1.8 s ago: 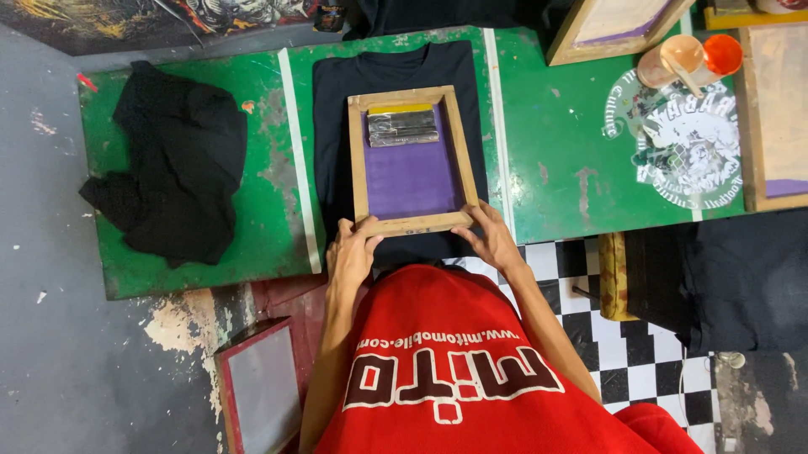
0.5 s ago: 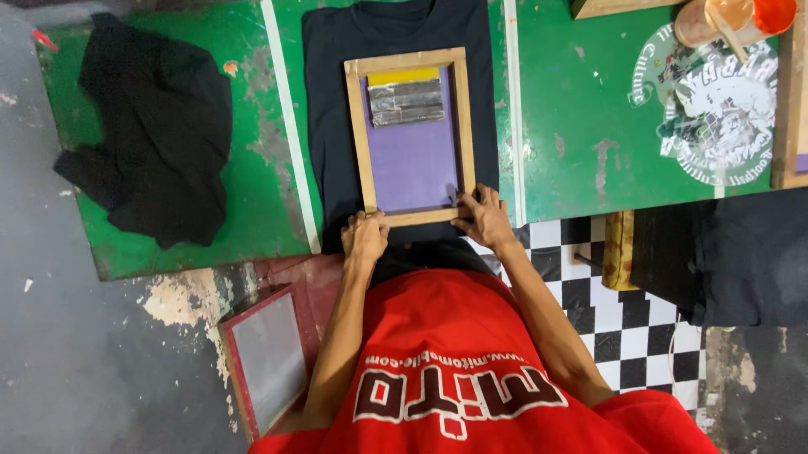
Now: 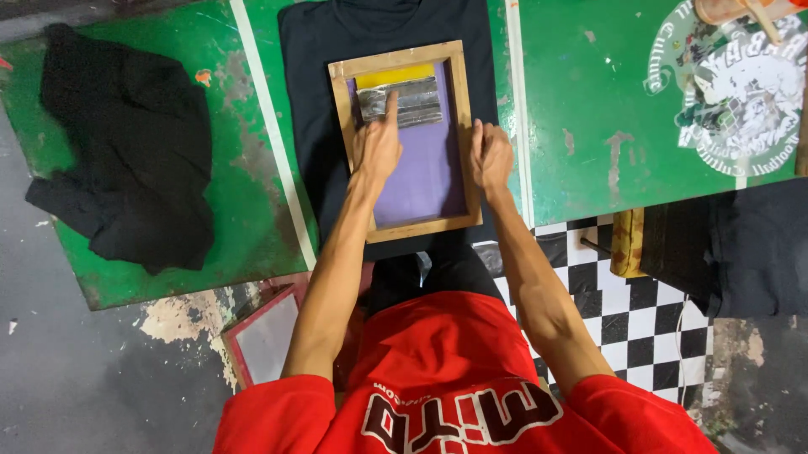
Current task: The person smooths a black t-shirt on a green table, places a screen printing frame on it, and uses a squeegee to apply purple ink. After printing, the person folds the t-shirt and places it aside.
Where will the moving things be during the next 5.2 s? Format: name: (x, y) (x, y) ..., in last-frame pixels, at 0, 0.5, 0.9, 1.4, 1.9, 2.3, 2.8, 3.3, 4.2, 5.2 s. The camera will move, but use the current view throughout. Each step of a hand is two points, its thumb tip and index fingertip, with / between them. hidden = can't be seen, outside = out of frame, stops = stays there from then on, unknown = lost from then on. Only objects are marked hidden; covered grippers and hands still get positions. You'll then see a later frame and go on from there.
squeegee with yellow blade: (398, 97) (393, 91) (398, 132) (405, 202) (395, 96) (406, 195) (399, 104) (405, 164) (397, 101) (398, 93)
left hand: (387, 139)/(388, 91) (401, 137)/(402, 71) (403, 168)/(406, 117) (411, 227)/(410, 188) (399, 132)/(398, 80) (411, 225)/(411, 187) (401, 140)/(403, 92) (404, 193)/(411, 153) (394, 138)/(402, 92) (400, 128)/(404, 85)
right hand: (479, 122)/(481, 143) (462, 125)/(467, 122) (460, 130)/(467, 124) (461, 134)/(468, 128) stops

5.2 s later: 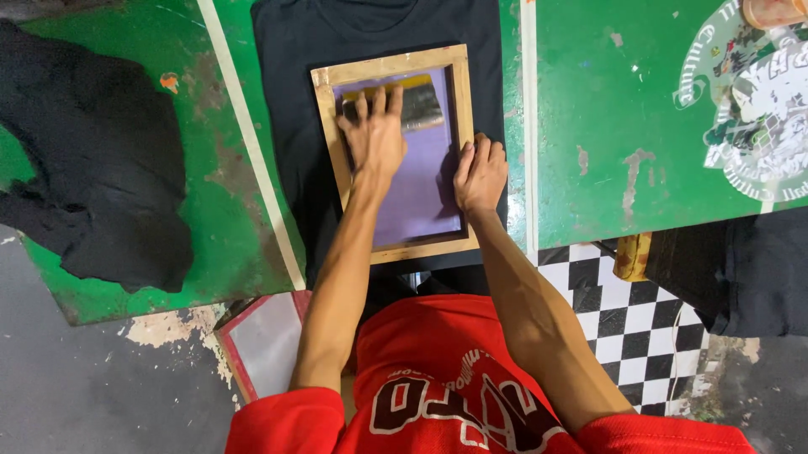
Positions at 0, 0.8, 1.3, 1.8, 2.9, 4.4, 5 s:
squeegee with yellow blade: (391, 106) (403, 229) (391, 115) (394, 135) (394, 135) (385, 107) (390, 106)
left hand: (394, 134)/(398, 86) (406, 245)/(408, 206) (391, 151)/(396, 95) (400, 251)/(363, 221) (374, 265)/(361, 236) (383, 148)/(407, 94) (401, 146)/(404, 89)
right hand: (468, 146)/(476, 138) (464, 143)/(472, 132) (467, 151)/(476, 142) (468, 144)/(477, 135) (473, 248)/(484, 225) (462, 154)/(471, 139) (463, 157)/(472, 143)

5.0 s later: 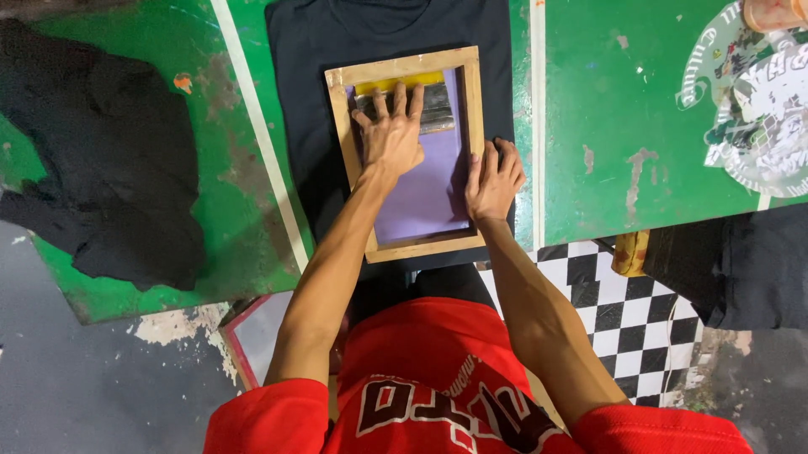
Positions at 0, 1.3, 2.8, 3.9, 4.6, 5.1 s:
squeegee with yellow blade: (404, 106) (407, 99) (403, 115) (414, 116) (425, 236) (415, 115)
left hand: (413, 145)/(418, 87) (406, 122)/(422, 75) (397, 139)/(415, 92) (403, 139)/(420, 92) (416, 252)/(429, 209) (403, 134)/(420, 86)

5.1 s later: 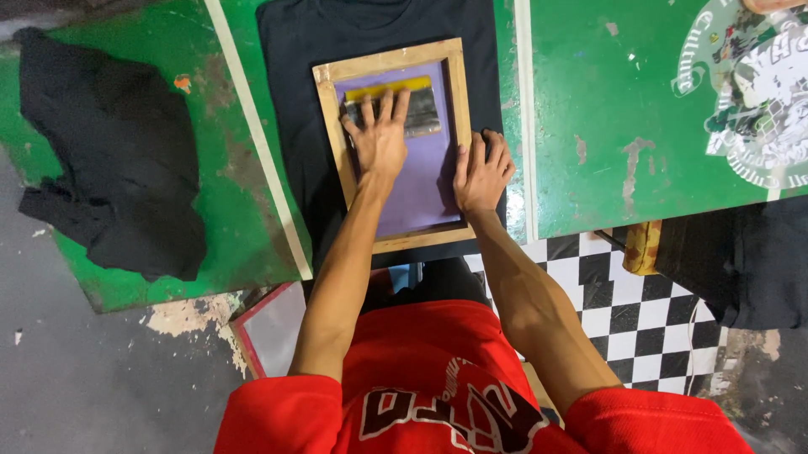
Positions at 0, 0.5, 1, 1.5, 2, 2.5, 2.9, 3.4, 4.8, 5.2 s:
small wooden screen frame with purple mesh: (398, 148) (395, 144) (406, 149) (406, 147) (405, 142) (403, 146) (402, 139) (394, 131) (566, 162) (633, 130)
squeegee with yellow blade: (391, 110) (407, 228) (399, 96) (656, 49) stops
left hand: (391, 135)/(406, 89) (406, 249)/(420, 211) (397, 119)/(411, 77) (403, 244)/(374, 214) (382, 247)/(376, 232) (364, 270)/(361, 244) (362, 256)/(358, 230) (365, 252)/(370, 227) (558, 180)/(534, 170) (651, 142)/(626, 131)
right hand: (462, 147)/(473, 134) (459, 145)/(470, 133) (469, 149)/(480, 137) (468, 150)/(479, 138) (446, 255)/(457, 225) (461, 250)/(468, 227) (460, 242)/(466, 219) (453, 233)/(457, 214) (684, 177)/(697, 166) (765, 132)/(782, 123)

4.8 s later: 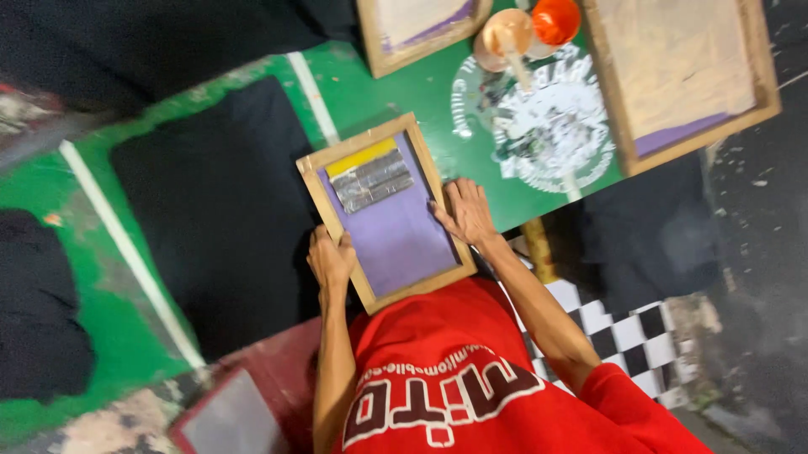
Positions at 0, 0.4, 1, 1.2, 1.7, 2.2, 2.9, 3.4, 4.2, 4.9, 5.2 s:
small wooden screen frame with purple mesh: (385, 214) (435, 177) (436, 171) (383, 111) stops
folded black t-shirt: (227, 217) (227, 217) (227, 217) (227, 217) (227, 217) (216, 212) (303, 278) (575, 273) (581, 254) (608, 192) (608, 192)
left hand: (345, 234)/(329, 229) (415, 186)/(397, 182) (417, 186)/(386, 186) (382, 198)/(355, 200) (185, 274)/(174, 271) (142, 286)/(126, 284) (119, 293)/(127, 287) (501, 231)/(508, 214) (653, 219)/(654, 204) (560, 229)/(553, 211) (451, 269)/(441, 247)
right hand: (432, 207)/(448, 196) (497, 158)/(512, 147) (486, 166)/(499, 145) (452, 178)/(462, 155) (285, 219)/(305, 208) (275, 228)/(301, 217) (430, 283)/(425, 286) (676, 398)/(691, 399) (680, 313)/(677, 314) (609, 244)/(601, 231) (522, 273)/(511, 262)

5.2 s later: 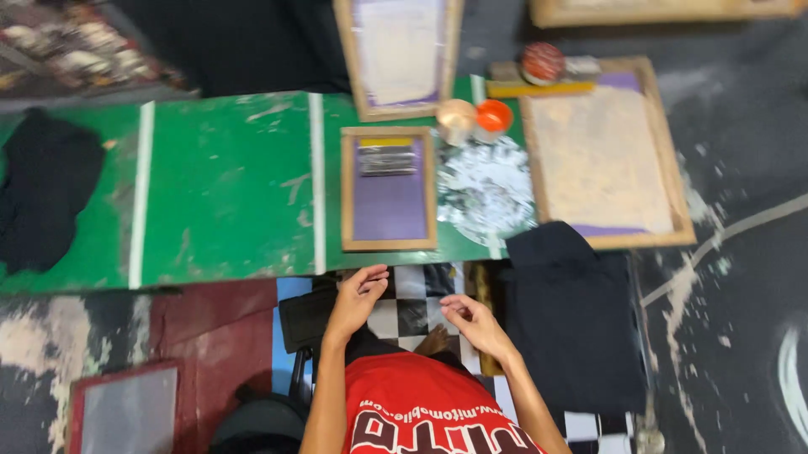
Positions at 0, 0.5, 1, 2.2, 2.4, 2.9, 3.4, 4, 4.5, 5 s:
crumpled black t-shirt: (48, 189) (48, 189) (48, 189) (61, 201) (126, 194) (206, 230) (239, 241) (162, 181) (71, 163) (82, 177)
left hand: (385, 283)/(385, 267) (157, 320)/(161, 304) (49, 321)/(47, 308) (54, 239)/(36, 230) (99, 238)/(90, 221) (165, 260)/(167, 244) (194, 276)/(190, 273) (137, 173)/(143, 161) outside outside
right hand: (444, 312)/(441, 304) (238, 314)/(241, 306) (107, 282)/(115, 290) (79, 205)/(81, 178) (134, 220)/(152, 186) (214, 264)/(261, 238) (221, 230)/(226, 214) (150, 186)/(164, 196) outside (44, 161)/(37, 155)

